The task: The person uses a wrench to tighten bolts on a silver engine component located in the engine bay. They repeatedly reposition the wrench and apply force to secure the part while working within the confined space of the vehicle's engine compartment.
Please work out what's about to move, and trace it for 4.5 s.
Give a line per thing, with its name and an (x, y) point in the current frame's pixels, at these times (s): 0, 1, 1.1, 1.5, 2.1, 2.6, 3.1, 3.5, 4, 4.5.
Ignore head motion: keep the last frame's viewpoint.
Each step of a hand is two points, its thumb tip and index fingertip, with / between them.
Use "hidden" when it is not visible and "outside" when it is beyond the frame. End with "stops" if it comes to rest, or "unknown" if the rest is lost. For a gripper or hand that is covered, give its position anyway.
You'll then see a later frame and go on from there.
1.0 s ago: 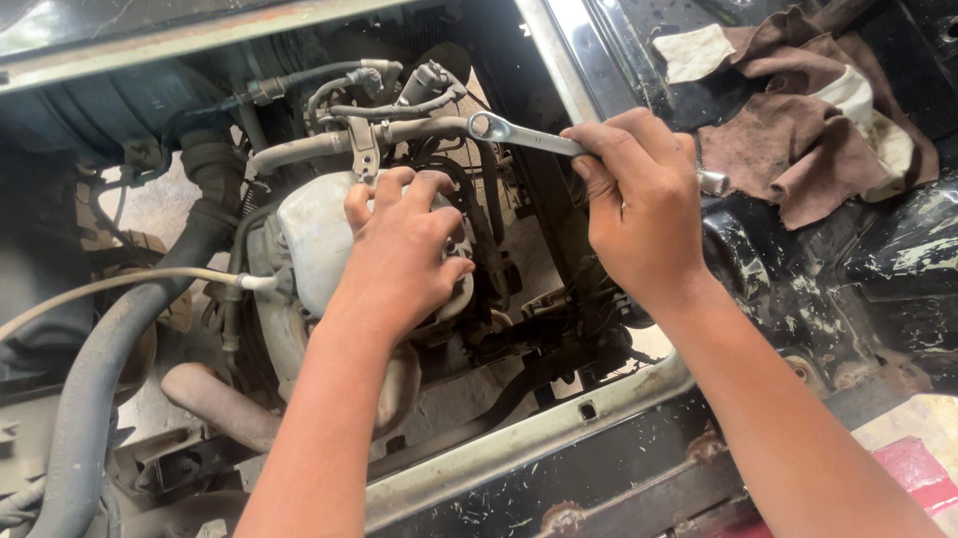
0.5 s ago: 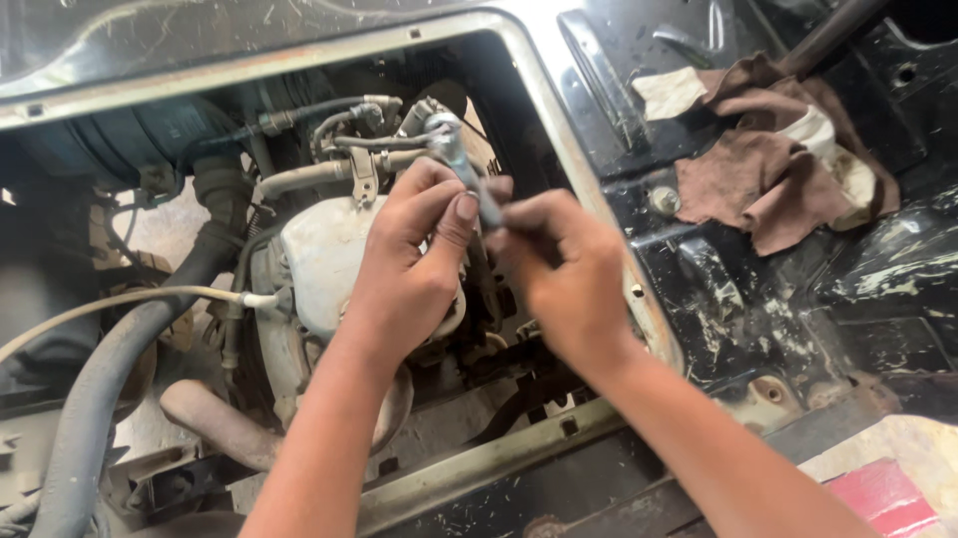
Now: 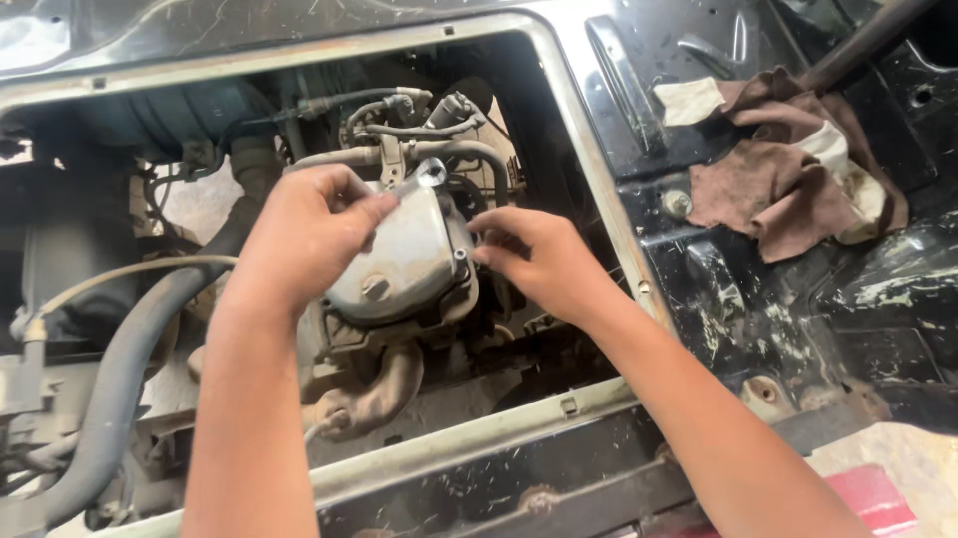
silver ring wrench: (374, 205) (363, 289) (381, 280) (379, 273) (385, 275) (389, 275) (381, 271) (378, 276) (360, 259) (365, 300)
left hand: (388, 207)/(383, 209) (432, 263)/(407, 275) (417, 269)/(387, 286) (382, 262)/(342, 286) (393, 267)/(331, 294) (399, 266)/(338, 295) (393, 265)/(331, 273) (373, 275)/(323, 279) (345, 271)/(291, 275) (353, 307)/(315, 337)
right hand: (480, 251)/(475, 228) (470, 271)/(465, 269) (475, 251)/(466, 256) (470, 261)/(467, 258) (479, 260)/(481, 258) (480, 261)/(475, 262) (470, 267)/(490, 277) (465, 265)/(484, 291) (459, 248)/(479, 279) (437, 230)/(458, 273)

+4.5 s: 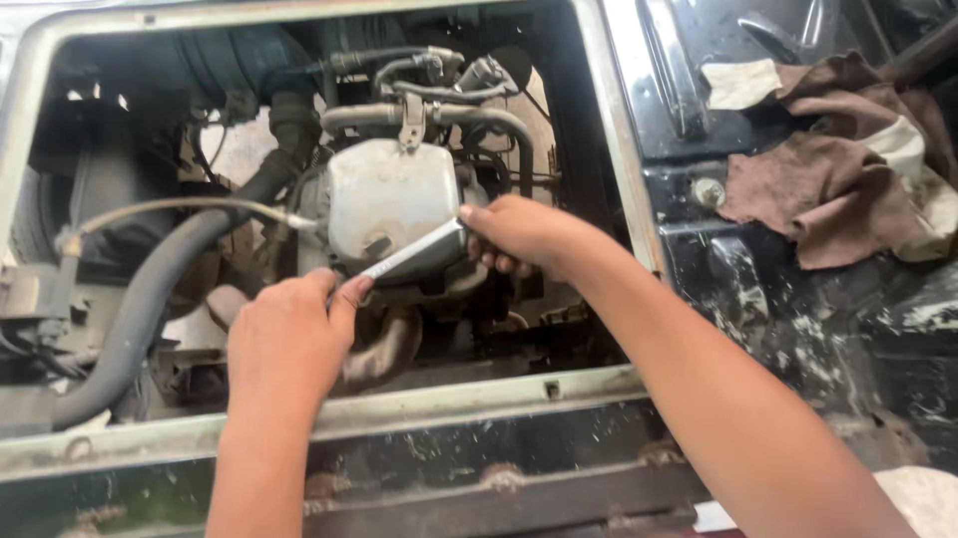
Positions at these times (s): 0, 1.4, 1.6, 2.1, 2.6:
silver ring wrench: (382, 266) (400, 285) (412, 297) (412, 304) (415, 320)
left hand: (367, 270)/(329, 295) (383, 289)/(365, 336) (396, 299)/(379, 348) (401, 313)/(392, 355) (401, 331)/(390, 369)
right hand: (463, 207)/(479, 253) (462, 212)/(473, 250) (461, 210)/(474, 248) (463, 220)/(480, 258) (474, 237)/(478, 249)

